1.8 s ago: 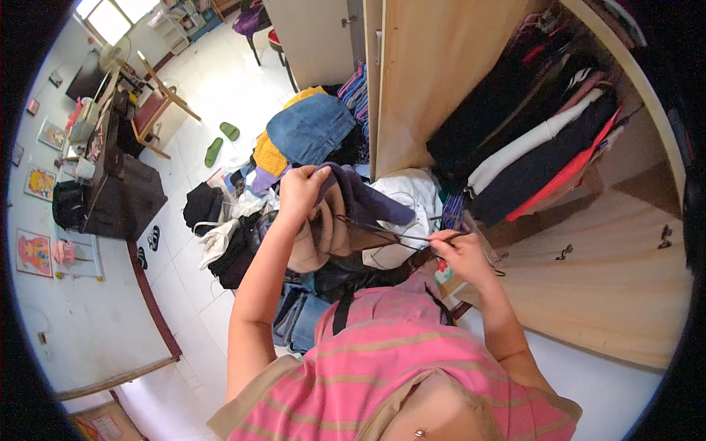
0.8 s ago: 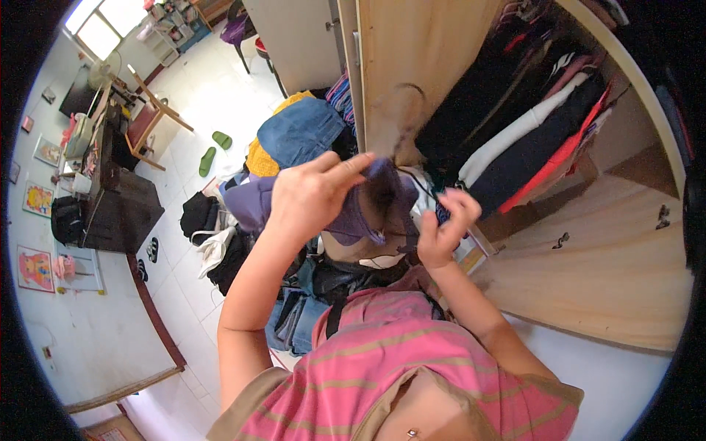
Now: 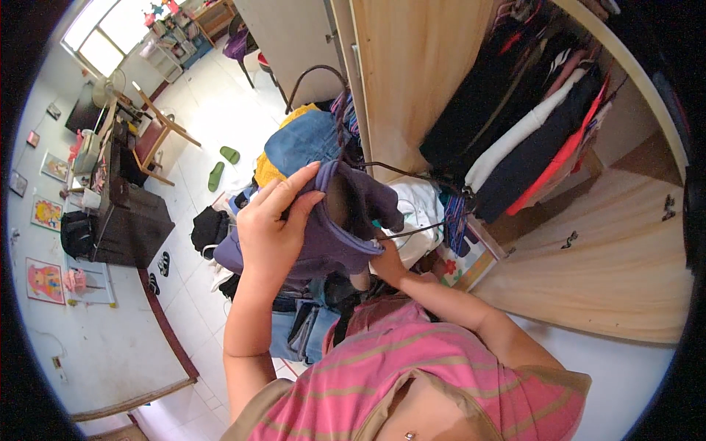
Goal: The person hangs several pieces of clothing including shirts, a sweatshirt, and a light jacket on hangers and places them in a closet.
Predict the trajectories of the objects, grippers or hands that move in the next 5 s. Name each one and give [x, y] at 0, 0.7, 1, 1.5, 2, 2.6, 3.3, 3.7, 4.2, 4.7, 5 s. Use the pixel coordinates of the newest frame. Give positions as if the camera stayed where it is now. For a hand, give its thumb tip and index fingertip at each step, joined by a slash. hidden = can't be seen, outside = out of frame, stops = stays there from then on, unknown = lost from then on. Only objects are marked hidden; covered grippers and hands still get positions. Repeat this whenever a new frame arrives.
purple top with beige lining: [325, 232] [326, 205] [354, 199] [494, 218] [600, 257] [638, 178] [626, 135] [623, 131] [584, 150] stops
black hanger: [359, 182] [301, 172] [329, 161] [491, 199] [617, 272] [631, 147] hidden hidden hidden hidden hidden
white jacket with green lettering: [417, 220] [417, 220] [417, 220] [417, 220] [417, 220] [417, 220] [417, 220] [417, 220] [417, 220] [417, 220] [422, 191]
left hand: [317, 194]/[312, 165] [266, 189]/[261, 172] [298, 183]/[287, 167] [420, 173]/[418, 154] [503, 244]/[509, 230] [561, 210]/[563, 180] [567, 173]/[567, 147] [565, 184]/[565, 159] [494, 191]/[489, 179] [402, 255]/[399, 254] [407, 248]/[406, 246]
right hand: [355, 248]/[361, 224] [475, 181]/[473, 189] [459, 188]/[462, 157] [522, 257]/[533, 245] [605, 318]/[611, 314] [623, 174]/[625, 171] [600, 120]/[610, 127] [573, 150]/[587, 150] [483, 239]/[481, 241] [462, 245]/[460, 248] [453, 239]/[453, 239]

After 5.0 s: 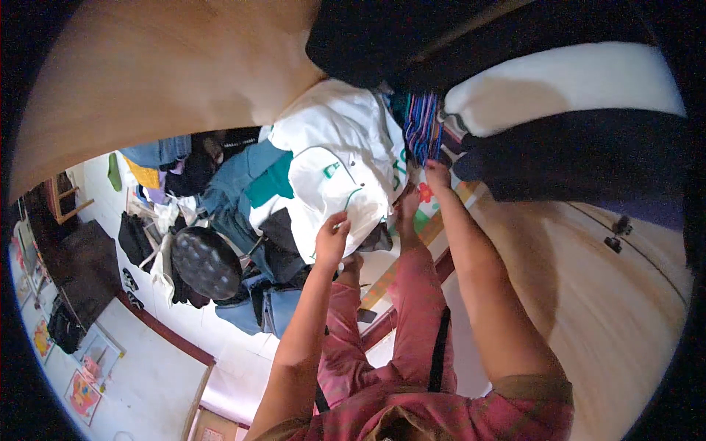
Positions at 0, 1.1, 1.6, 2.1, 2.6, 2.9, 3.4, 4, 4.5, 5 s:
white jacket with green lettering: [336, 165] [342, 161] [275, 325] hidden outside outside [185, 384] hidden hidden hidden
blue hanger: hidden [439, 154] [378, 240] outside hidden hidden outside outside hidden hidden
left hand: [349, 223]/[348, 214] [334, 234]/[341, 223] [281, 358]/[292, 335] [202, 372]/[178, 355] [120, 355]/[107, 347] [78, 393]/[76, 377] [84, 358]/[95, 339] unknown
right hand: [427, 165]/[428, 162] [443, 186]/[438, 172] [373, 325]/[387, 287] outside unknown

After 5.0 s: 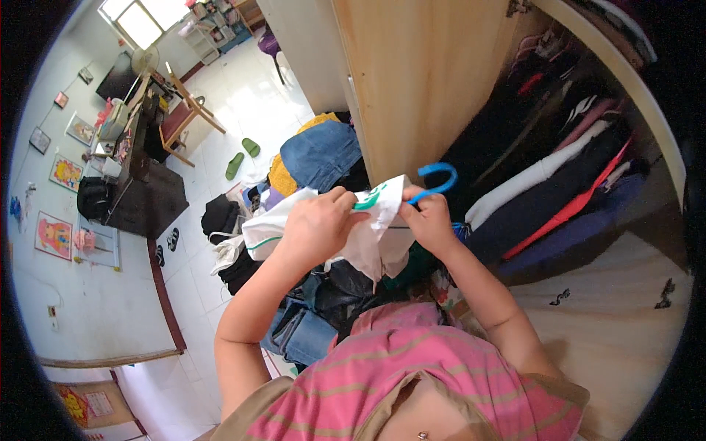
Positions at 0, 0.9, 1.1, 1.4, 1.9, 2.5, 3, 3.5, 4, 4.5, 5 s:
white jacket with green lettering: [347, 232] [319, 245] [312, 240] [329, 233] [324, 210] [367, 227] [427, 253] [471, 290] [513, 349] [544, 352] [598, 266]
blue hanger: [410, 204] [341, 185] [320, 197] [314, 214] [293, 189] [368, 226] [423, 240] [492, 293] [538, 372] [576, 357] [648, 231]
left hand: [360, 218]/[349, 205] [279, 236]/[281, 215] [254, 245]/[255, 221] [258, 244]/[254, 217] [247, 209]/[241, 196] [308, 224]/[317, 219] [372, 252]/[378, 221] [432, 231]/[438, 221] [538, 270]/[540, 224] [556, 313]/[549, 309] [590, 267]/[588, 254]
right hand: [391, 206]/[395, 197] [341, 273]/[337, 257] [360, 240]/[357, 238] [411, 168]/[410, 170] [419, 207]/[434, 204] [371, 236]/[377, 212] [433, 234]/[456, 230] [495, 312]/[508, 304] [500, 420]/[503, 413] [547, 394]/[549, 388] [626, 248]/[622, 250]

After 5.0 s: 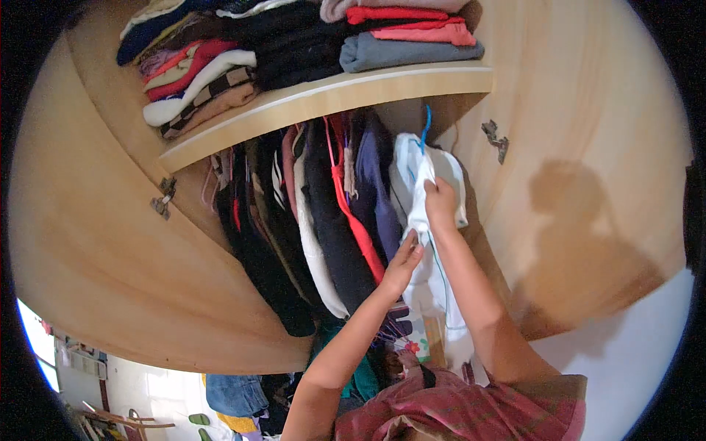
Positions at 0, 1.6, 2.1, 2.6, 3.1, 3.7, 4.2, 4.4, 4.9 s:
white jacket with green lettering: [428, 226] [450, 247] stops
teal sweatshirt: [347, 364] [347, 364] [347, 364] [335, 365] [330, 390] outside outside outside outside
purple hanger: hidden hidden [383, 326] [390, 327] [371, 357] [308, 397] [254, 419] [236, 436] [269, 430]
left hand: [420, 245]/[412, 233] [380, 374]/[374, 375] [373, 383]/[357, 377] [359, 382]/[353, 381] [341, 438]/[333, 433] outside outside [337, 430]/[320, 427] outside
right hand: [427, 183]/[428, 186] [401, 335]/[403, 331] [391, 344]/[389, 337] [397, 333]/[398, 331] [386, 366]/[383, 363] [335, 421]/[318, 413] outside/[283, 439] outside [267, 436]/[258, 430]

